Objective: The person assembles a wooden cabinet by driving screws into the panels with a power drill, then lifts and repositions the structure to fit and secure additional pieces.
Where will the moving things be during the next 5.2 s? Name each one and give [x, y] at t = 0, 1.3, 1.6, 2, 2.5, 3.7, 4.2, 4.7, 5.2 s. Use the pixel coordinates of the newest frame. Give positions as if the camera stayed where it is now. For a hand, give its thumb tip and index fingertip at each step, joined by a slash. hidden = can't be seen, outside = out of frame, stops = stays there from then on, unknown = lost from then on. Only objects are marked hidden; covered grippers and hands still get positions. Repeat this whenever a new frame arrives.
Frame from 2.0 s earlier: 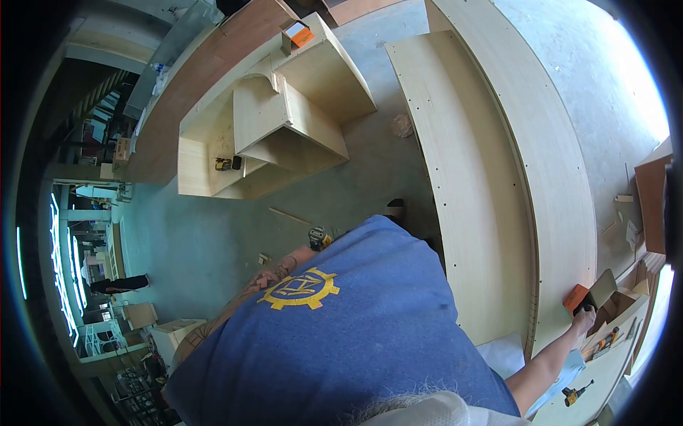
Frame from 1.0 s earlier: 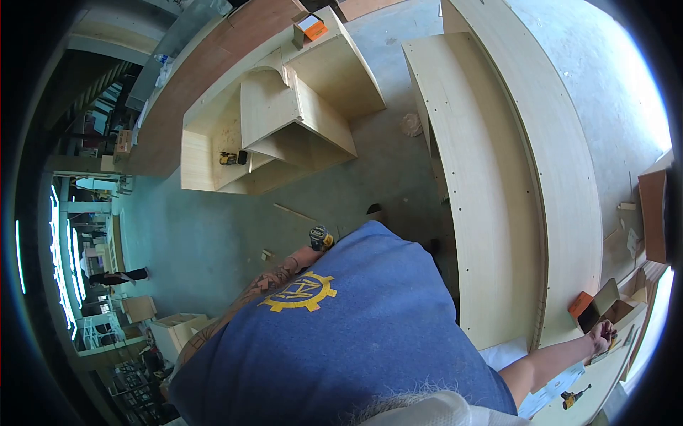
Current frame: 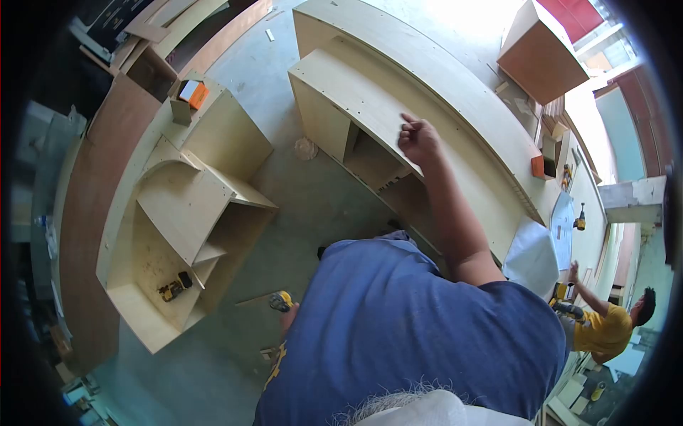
yellow and black cordless drill: [281, 301] hidden hidden [369, 230] [403, 280] [419, 276] [411, 282] [416, 272] [415, 275]
left hand: [295, 291]/[296, 301] [383, 219]/[375, 225] [376, 227]/[367, 231] [375, 245]/[365, 250] [411, 288]/[403, 298] [424, 287]/[416, 296] [418, 290]/[409, 299] [424, 282]/[417, 292] [422, 285]/[415, 296]
right hand: [410, 122]/[402, 114] [561, 190]/[561, 190] [562, 258]/[562, 257] [567, 280]/[568, 280] [562, 279]/[563, 284] [559, 283]/[558, 288] [560, 283]/[558, 288] [562, 285]/[559, 290] [573, 282]/[569, 282]

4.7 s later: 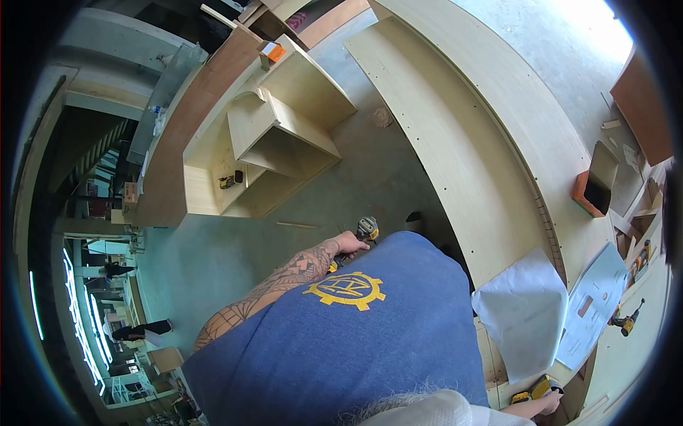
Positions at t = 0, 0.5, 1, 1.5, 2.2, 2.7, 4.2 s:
yellow and black cordless drill: [366, 230] [364, 232] [341, 224] [294, 214] [221, 173] [215, 143] [227, 134]
small black screw: hidden hidden hidden hidden [247, 122] [237, 103] [235, 100]
left hand: [369, 245]/[357, 249] [365, 246]/[352, 251] [348, 236]/[339, 242] [297, 220]/[298, 219] [228, 170]/[230, 174] [221, 138]/[223, 139] [225, 130]/[233, 130]
right hand: [551, 387]/[546, 390] [566, 394]/[563, 390] [610, 346]/[609, 347] [483, 131]/[483, 129] [250, 115]/[249, 117] [238, 99]/[237, 101] [262, 98]/[267, 92]

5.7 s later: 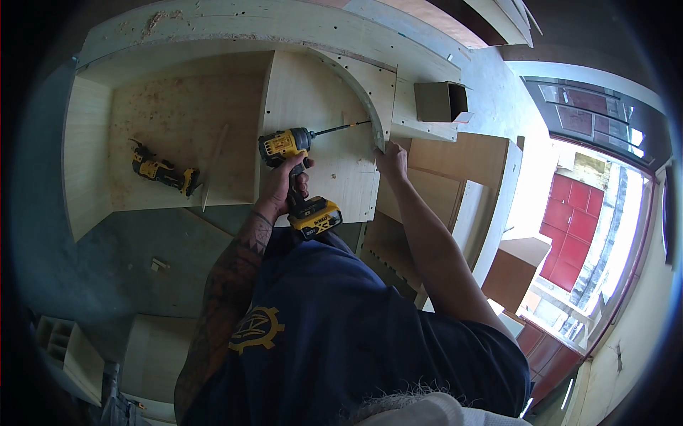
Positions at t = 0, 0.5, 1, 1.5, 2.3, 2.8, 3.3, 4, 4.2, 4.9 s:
yellow and black cordless drill: [290, 158] [291, 158] [292, 159] [292, 159] [294, 157] [297, 154] [301, 151] [306, 147] [307, 145] [310, 143]
small black screw: [364, 121] [365, 123] [370, 124] [370, 121] [371, 120] [374, 118] [377, 118] [380, 118] [381, 117] hidden
left hand: [302, 152]/[311, 162] [302, 152]/[311, 162] [302, 154]/[313, 164] [303, 154]/[314, 164] [307, 154]/[312, 165] [311, 150]/[315, 162] [316, 148]/[319, 160] [321, 144]/[324, 156] [323, 143]/[325, 154] [325, 140]/[329, 152]

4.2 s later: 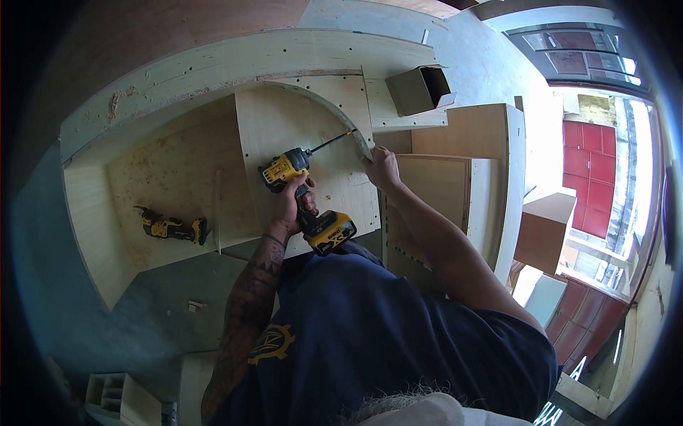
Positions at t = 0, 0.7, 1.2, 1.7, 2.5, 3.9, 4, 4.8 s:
yellow and black cordless drill: [289, 179] [291, 176] [294, 177] [295, 177] [249, 229] [241, 268] [248, 267] [260, 273]
left hand: [304, 173]/[310, 183] [305, 169]/[313, 180] [307, 169]/[315, 178] [308, 168]/[316, 178] [260, 224]/[275, 225] [260, 269]/[262, 266] [268, 269]/[269, 265] [283, 278]/[280, 265]
right hand: [362, 155]/[371, 155] [364, 157]/[371, 149] [365, 157]/[371, 151] [364, 156]/[370, 149] [342, 167]/[352, 143] [308, 183]/[301, 182] [310, 178]/[304, 178] [396, 209]/[390, 204]

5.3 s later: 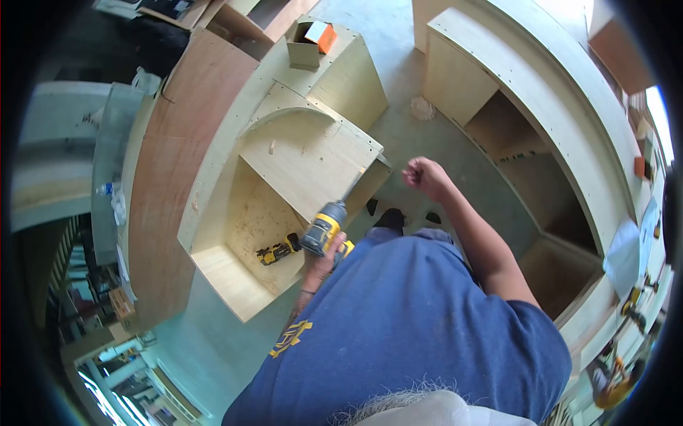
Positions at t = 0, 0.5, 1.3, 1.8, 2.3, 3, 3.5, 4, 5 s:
yellow and black cordless drill: [326, 230] [345, 237] [309, 216] [329, 195] [310, 208] [267, 206] [278, 198] [282, 173] [282, 171]
small black screw: hidden hidden hidden hidden hidden [268, 140] [259, 145] [261, 131] [242, 140]
left hand: [341, 232]/[336, 237] [359, 240]/[352, 236] [317, 212]/[312, 214] [336, 188]/[334, 195] [316, 198]/[316, 204] [274, 196]/[276, 197] [276, 187]/[283, 179] [273, 165]/[280, 155] [274, 162]/[281, 156]
right hand: [413, 158]/[412, 162] [409, 124]/[407, 135] [295, 32]/[300, 32] [306, 40]/[302, 39] [293, 29]/[296, 24] [264, 133]/[265, 131] [254, 141]/[258, 144] [256, 132]/[261, 132] [253, 129]/[250, 118]

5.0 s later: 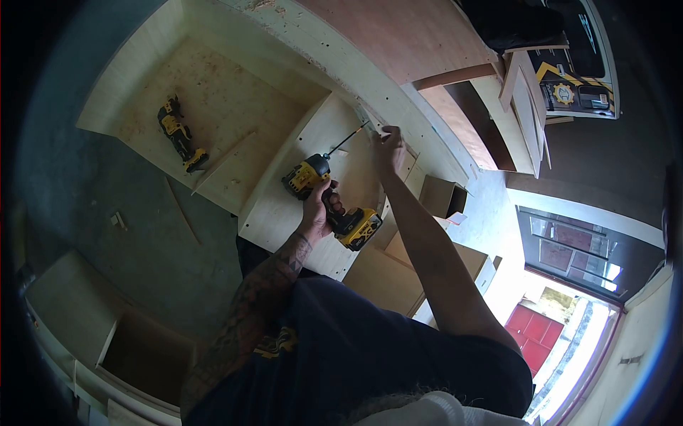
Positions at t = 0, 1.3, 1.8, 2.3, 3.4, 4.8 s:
yellow and black cordless drill: [314, 185] [319, 178] [321, 175] [322, 174] [250, 200] [277, 234]
left hand: [328, 177]/[335, 184] [335, 172]/[339, 179] [337, 168]/[342, 174] [336, 168]/[343, 174] [266, 199]/[276, 202] [293, 251]/[287, 244]
right hand: [372, 132]/[385, 126] [379, 166]/[405, 137] [379, 166]/[405, 137] [380, 165]/[406, 137] [390, 174]/[409, 168] [362, 198]/[357, 200]

